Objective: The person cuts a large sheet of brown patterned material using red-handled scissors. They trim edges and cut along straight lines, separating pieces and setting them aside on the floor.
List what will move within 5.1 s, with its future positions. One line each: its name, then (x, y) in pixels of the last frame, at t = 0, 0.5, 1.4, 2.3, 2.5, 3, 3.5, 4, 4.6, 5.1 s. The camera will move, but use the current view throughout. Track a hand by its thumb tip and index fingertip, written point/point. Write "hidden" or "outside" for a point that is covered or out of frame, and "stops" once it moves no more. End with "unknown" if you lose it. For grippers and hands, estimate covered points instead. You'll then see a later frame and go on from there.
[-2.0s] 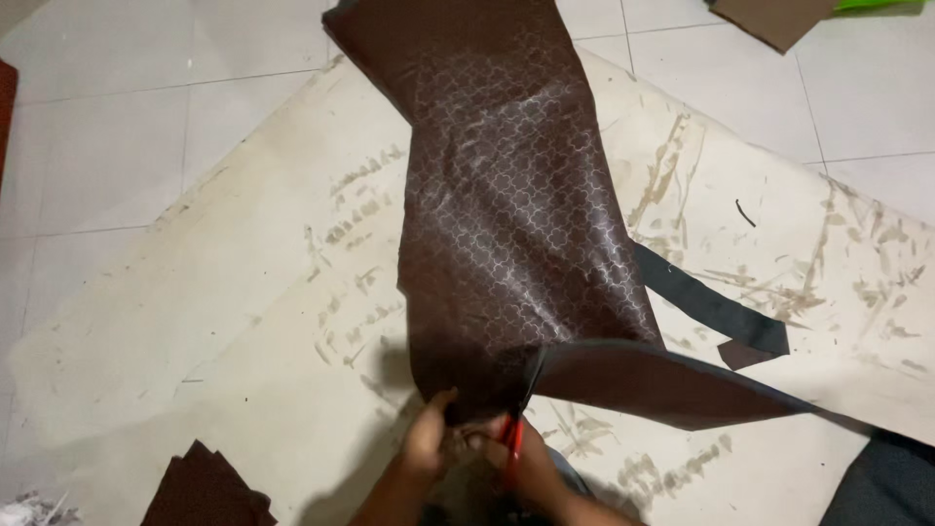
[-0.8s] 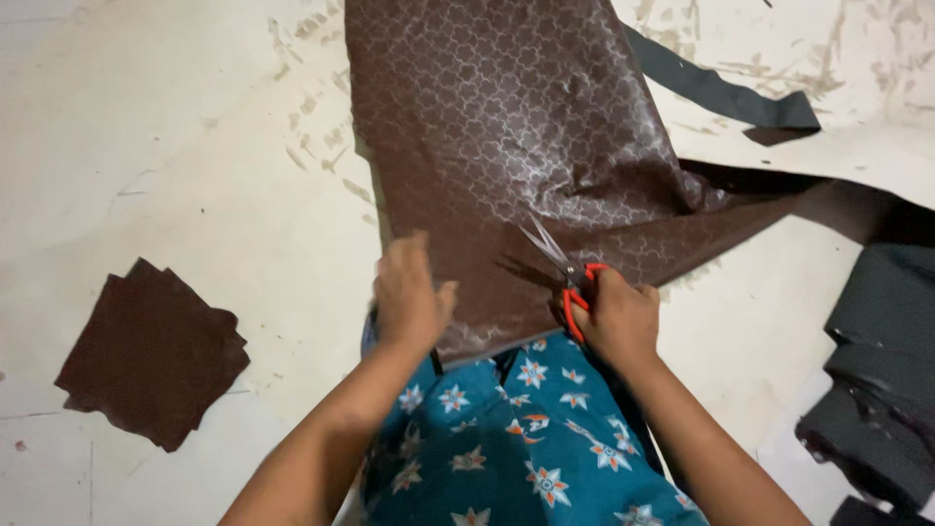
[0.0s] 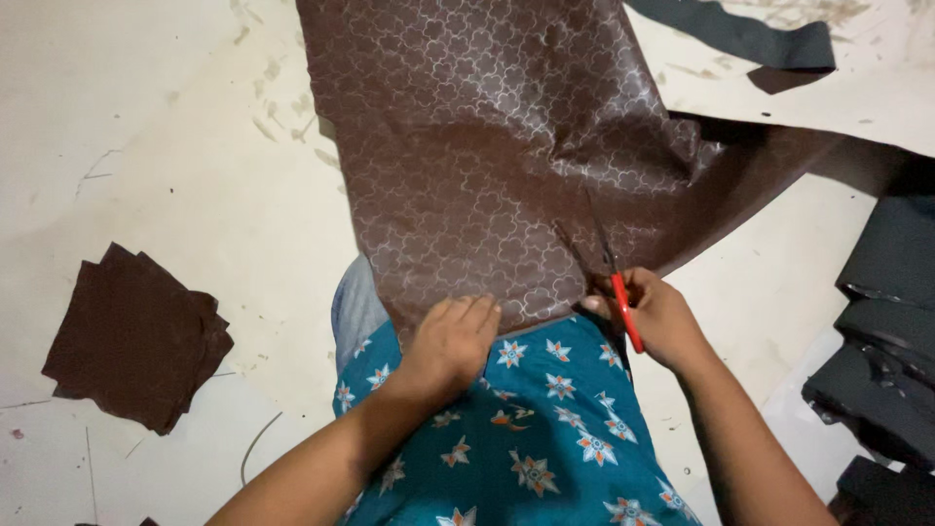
red-handled scissors: (615, 278) (639, 317) (599, 346) (592, 340) (594, 340) (593, 347) (584, 322) (583, 324) (579, 313) (581, 315)
large brown patterned sheet: (504, 153) (510, 145) (515, 131) (509, 132) (508, 132) (507, 132) (511, 129) (509, 131) (518, 126) (517, 127)
left hand: (488, 334)/(500, 299) (537, 319)/(547, 306) (546, 321)/(561, 297) (535, 317)/(555, 300) (534, 317)/(560, 297) (527, 312)/(549, 290) (539, 314)/(557, 296) (532, 310)/(550, 296) (528, 310)/(547, 297) (522, 307)/(540, 297)
right hand: (579, 303)/(602, 293) (626, 350)/(630, 332) (599, 344)/(603, 404) (599, 337)/(589, 390) (601, 339)/(594, 389) (599, 346)/(588, 393) (592, 314)/(571, 366) (593, 322)/(570, 374) (590, 308)/(562, 356) (597, 308)/(566, 358)

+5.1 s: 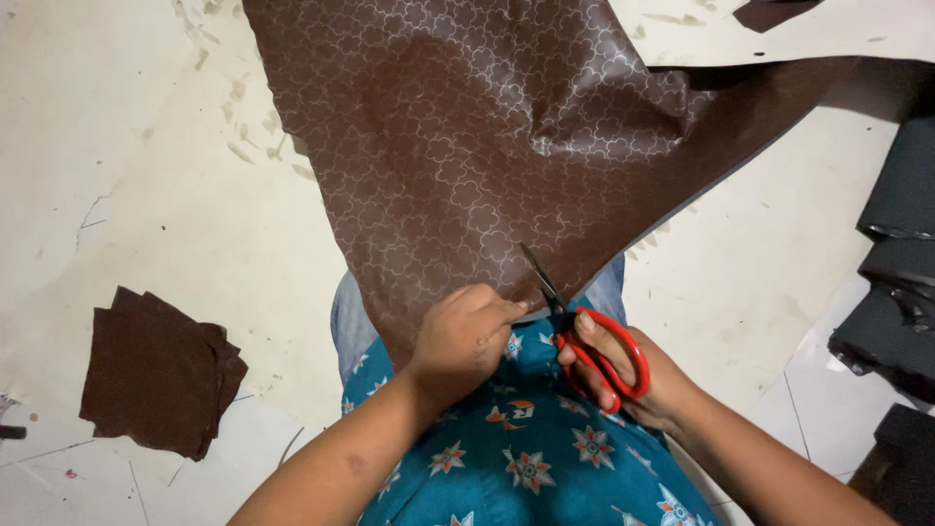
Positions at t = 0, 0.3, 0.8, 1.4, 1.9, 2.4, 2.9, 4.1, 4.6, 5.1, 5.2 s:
red-handled scissors: (573, 317) (579, 315) (571, 315) (558, 287) (558, 290) (558, 290) (535, 278) (510, 261) (509, 264) (503, 249) (499, 239)
large brown patterned sheet: (475, 139) (476, 137) (473, 135) (471, 134) (470, 135) (470, 138) (467, 134) (462, 123) (462, 121) (459, 112) (454, 107)
left hand: (507, 321)/(524, 309) (503, 323)/(519, 309) (503, 318)/(518, 303) (495, 316)/(511, 301) (486, 315)/(502, 299) (477, 313)/(493, 297) (473, 314)/(489, 296) (455, 313)/(469, 300) (445, 315)/(456, 298) (433, 312)/(441, 298) (435, 311)/(440, 298)
right hand: (588, 309)/(564, 361) (594, 304)/(576, 355) (586, 311)/(566, 360) (569, 277)/(552, 330) (567, 287)/(563, 335) (568, 293)/(565, 334) (545, 274)/(536, 322) (514, 255)/(501, 297) (515, 260)/(507, 306) (508, 245)/(500, 292) (503, 234)/(493, 280)

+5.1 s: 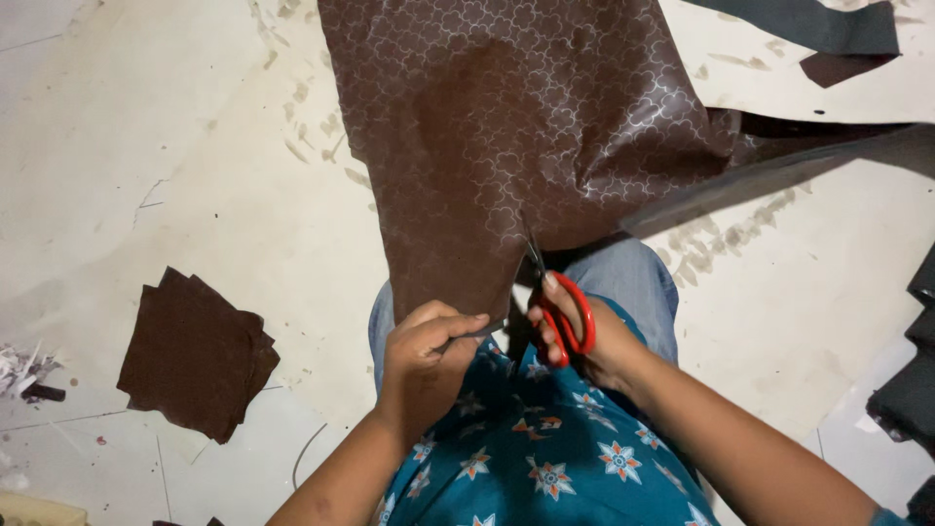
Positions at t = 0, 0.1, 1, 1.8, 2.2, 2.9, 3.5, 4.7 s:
red-handled scissors: (545, 278) (542, 268) (538, 273) (521, 249) (522, 245) (510, 226) (500, 234) (506, 223)
large brown patterned sheet: (523, 146) (519, 141) (513, 138) (491, 118) (489, 115) (479, 104) stops
left hand: (475, 336)/(486, 323) (478, 335)/(485, 324) (453, 333)/(461, 323) (440, 330)/(442, 322) (432, 335)/(433, 323) (424, 332)/(423, 316) (423, 332)/(423, 324) (397, 324)/(395, 313)
right hand: (551, 275)/(536, 319) (547, 263)/(531, 307) (538, 272)/(532, 313) (526, 247)/(518, 288) (526, 243)/(515, 282) (514, 222)/(498, 259) (506, 228)/(488, 258) (508, 218)/(497, 258)

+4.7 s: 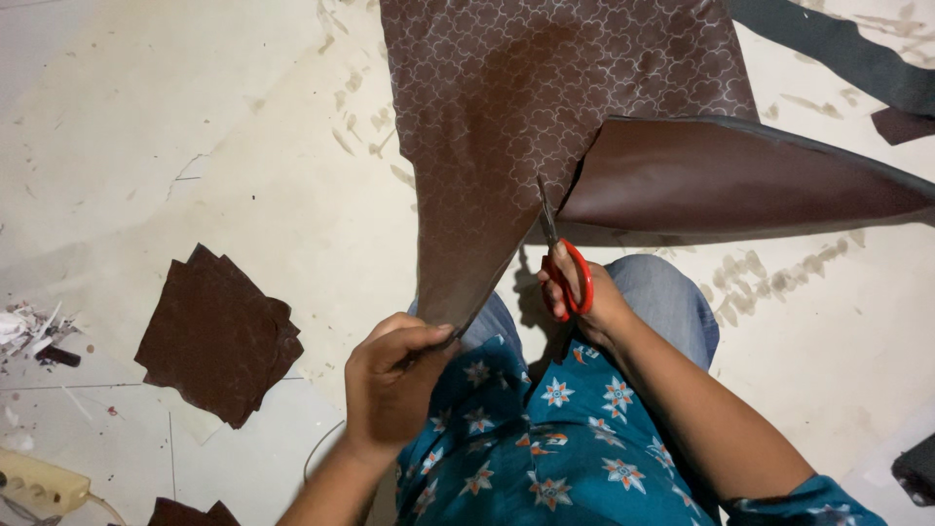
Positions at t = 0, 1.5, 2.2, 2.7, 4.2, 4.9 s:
red-handled scissors: (557, 244) (541, 231) (546, 216) (551, 225) (528, 202) (534, 205)
large brown patterned sheet: (562, 129) (553, 121) (549, 104) (545, 90) (520, 92) (513, 91)
left hand: (451, 344)/(451, 333) (439, 352)/(441, 342) (412, 352)/(412, 343) (390, 345)/(384, 332) (381, 340)/(377, 325) (379, 340)/(377, 331)
right hand: (561, 240)/(542, 278) (545, 227)/(521, 260) (549, 212)/(531, 246) (551, 224)/(537, 261) (531, 197)/(510, 229) (534, 204)/(522, 237)

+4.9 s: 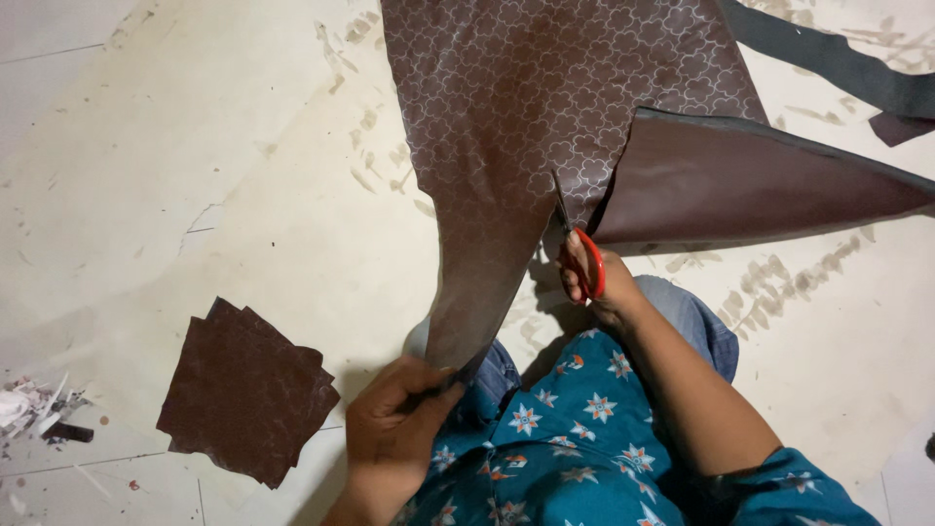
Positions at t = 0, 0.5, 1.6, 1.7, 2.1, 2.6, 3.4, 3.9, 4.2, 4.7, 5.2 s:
red-handled scissors: (571, 234) (571, 216) (567, 220) (565, 214) (564, 211) (553, 211) (564, 204) (562, 206) (559, 207) (553, 187) (553, 179)
left hand: (455, 393)/(451, 384) (455, 400)/(452, 388) (447, 399)/(443, 387) (445, 402)/(441, 390) (444, 400)/(440, 392) (448, 403)/(442, 393) (428, 416)/(425, 401) (429, 415)/(427, 404) (429, 417)/(428, 408) (432, 436)/(431, 421) (427, 376)/(439, 363)
right hand: (573, 233)/(560, 266) (572, 212)/(559, 247) (566, 220)/(555, 251) (566, 213)/(550, 241) (569, 204)/(548, 241) (554, 206)/(536, 229) (568, 198)/(558, 238) (561, 206)/(559, 241) (557, 211)/(557, 245) (551, 183)/(547, 217) (548, 168)/(543, 207)

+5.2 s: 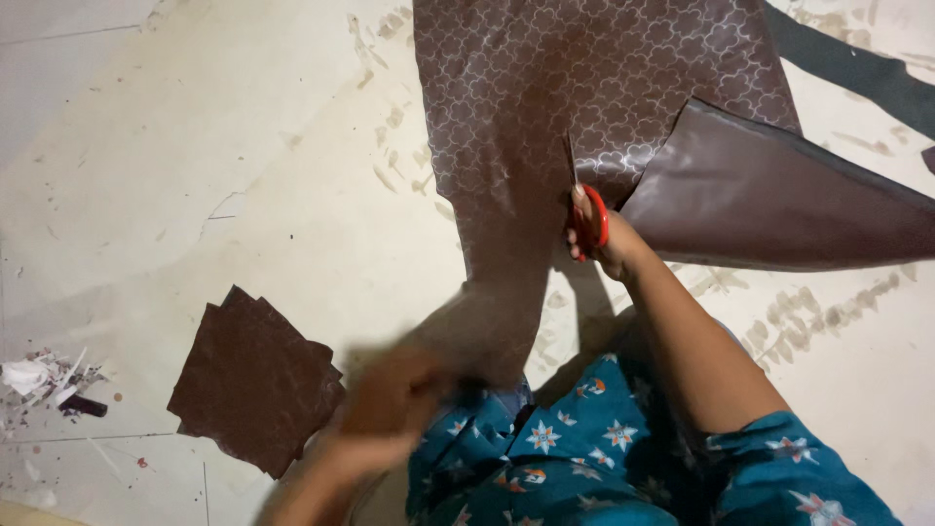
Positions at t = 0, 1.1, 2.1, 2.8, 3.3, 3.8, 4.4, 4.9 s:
red-handled scissors: (580, 191) (580, 205) (590, 207) (587, 221) (584, 224) (580, 218) (579, 218) (575, 224)
left hand: (438, 387)/(452, 376) (549, 260)/(555, 250) (531, 267)/(542, 252) (472, 244)/(468, 243) stops
right hand: (575, 180)/(567, 219) (586, 193)/(572, 233) (597, 197)/(599, 228) (590, 226)/(589, 251) (583, 223)/(580, 254) (593, 215)/(571, 252) (592, 216)/(574, 250) (579, 226)/(564, 257)

